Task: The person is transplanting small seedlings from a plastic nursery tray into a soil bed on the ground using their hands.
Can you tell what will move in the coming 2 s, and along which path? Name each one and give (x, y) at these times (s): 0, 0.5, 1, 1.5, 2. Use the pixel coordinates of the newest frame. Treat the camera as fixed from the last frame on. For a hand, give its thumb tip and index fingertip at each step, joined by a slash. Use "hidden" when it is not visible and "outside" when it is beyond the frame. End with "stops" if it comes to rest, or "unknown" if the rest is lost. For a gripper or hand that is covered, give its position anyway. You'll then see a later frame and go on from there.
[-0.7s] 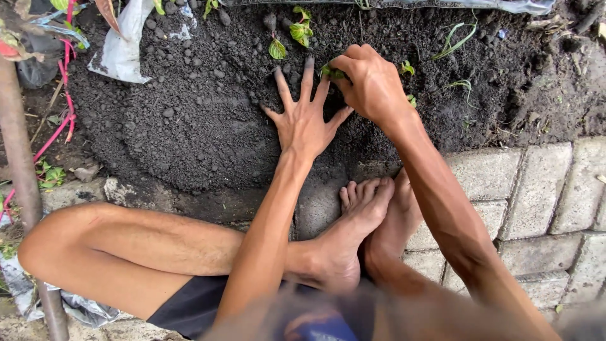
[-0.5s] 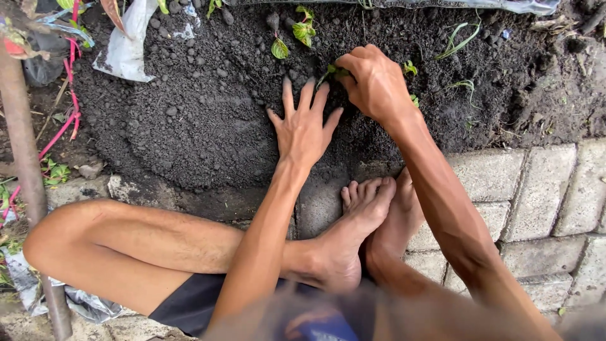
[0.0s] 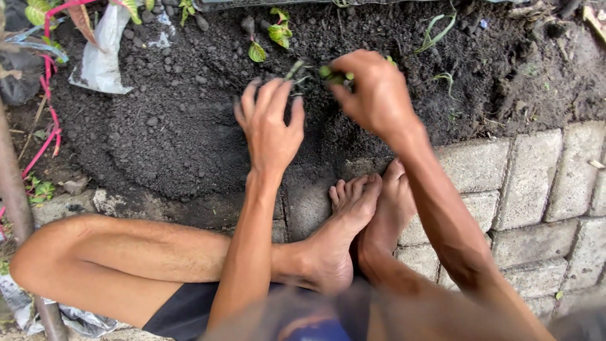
thin grey-green seedling: (297, 74) (308, 70) (321, 65) (308, 63) (313, 64)
small broad-leaved green seedling: (334, 74) (352, 64) hidden hidden hidden
left hand: (299, 100)/(293, 83) (272, 118)/(273, 118) (277, 114)/(258, 98) (313, 113)/(301, 86) (322, 112)/(309, 79)
right hand: (335, 78)/(330, 70) (297, 111)/(278, 110) (335, 86)/(329, 77) (330, 71)/(320, 63) (329, 73)/(326, 70)

